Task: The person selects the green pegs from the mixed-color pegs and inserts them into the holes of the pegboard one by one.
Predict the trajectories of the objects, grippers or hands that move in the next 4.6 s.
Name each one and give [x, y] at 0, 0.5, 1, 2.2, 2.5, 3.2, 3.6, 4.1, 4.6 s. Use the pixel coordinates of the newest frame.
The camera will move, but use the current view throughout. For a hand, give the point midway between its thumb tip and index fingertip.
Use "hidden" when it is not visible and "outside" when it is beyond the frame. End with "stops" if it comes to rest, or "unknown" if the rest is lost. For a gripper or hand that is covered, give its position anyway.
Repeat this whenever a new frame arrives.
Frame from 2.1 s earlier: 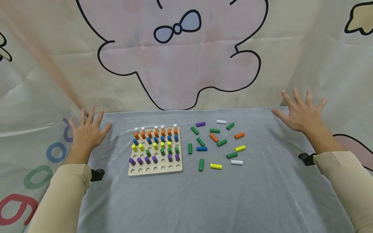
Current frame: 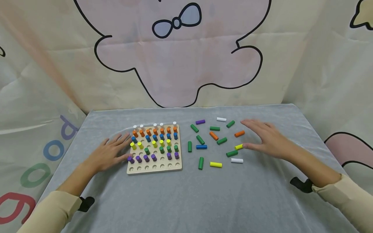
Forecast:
green peg: [232, 153] [232, 153] [232, 153] [230, 153] [228, 152] [224, 152] [222, 150] [211, 149] [194, 154]
right hand: [245, 134] [241, 142] [239, 147] [236, 150] [234, 149] [227, 150] [224, 149] [213, 148] [195, 153]

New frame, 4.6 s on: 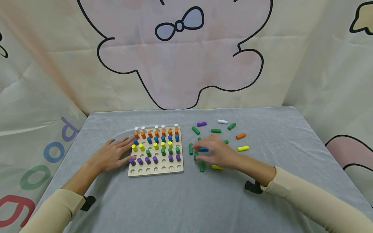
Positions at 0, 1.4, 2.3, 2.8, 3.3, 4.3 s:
green peg: [196, 156] [179, 164] stops
right hand: [197, 155] [179, 165] [199, 153] [221, 142] [227, 141] [228, 141]

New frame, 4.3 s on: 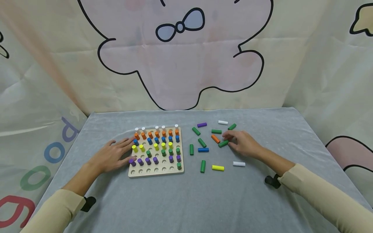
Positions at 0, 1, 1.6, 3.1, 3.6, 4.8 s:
green peg: [223, 144] [217, 145] [206, 149] [171, 162] [170, 164] [171, 167]
right hand: [228, 142] [217, 143] [205, 147] [168, 161] [168, 164] [185, 157]

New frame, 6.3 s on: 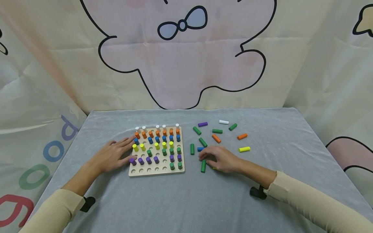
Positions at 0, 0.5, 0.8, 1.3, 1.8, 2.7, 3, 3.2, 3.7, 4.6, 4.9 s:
green peg: [203, 166] [202, 165] [202, 163] [203, 160] [200, 159] [183, 152] [174, 153] [170, 155] [164, 160] [163, 166] [163, 166]
right hand: [204, 162] [204, 162] [205, 160] [205, 157] [201, 157] [181, 151] [172, 153] [168, 155] [161, 159] [160, 165] [160, 166]

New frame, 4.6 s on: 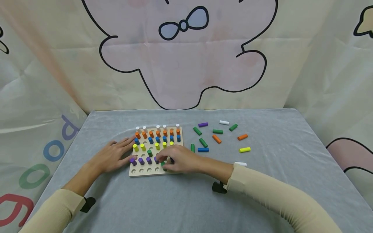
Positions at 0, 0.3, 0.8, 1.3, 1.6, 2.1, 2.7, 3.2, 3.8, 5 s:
green peg: [193, 148] [193, 148] [193, 148] [193, 148] [193, 148] [193, 148] [193, 149] [192, 149] [190, 148] [182, 144]
right hand: [160, 165] [160, 166] [178, 153] [193, 146] [193, 145] [193, 144] [192, 145] [192, 145] [192, 145] [182, 143]

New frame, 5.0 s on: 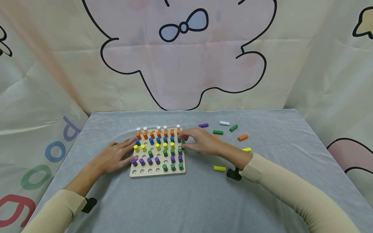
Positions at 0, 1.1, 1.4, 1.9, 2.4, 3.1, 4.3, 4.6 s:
green peg: [182, 145] [161, 155] [158, 161] [156, 166] stops
right hand: [182, 144] [159, 154] [154, 161] [152, 166] [152, 167] [154, 166] [212, 133] [219, 132]

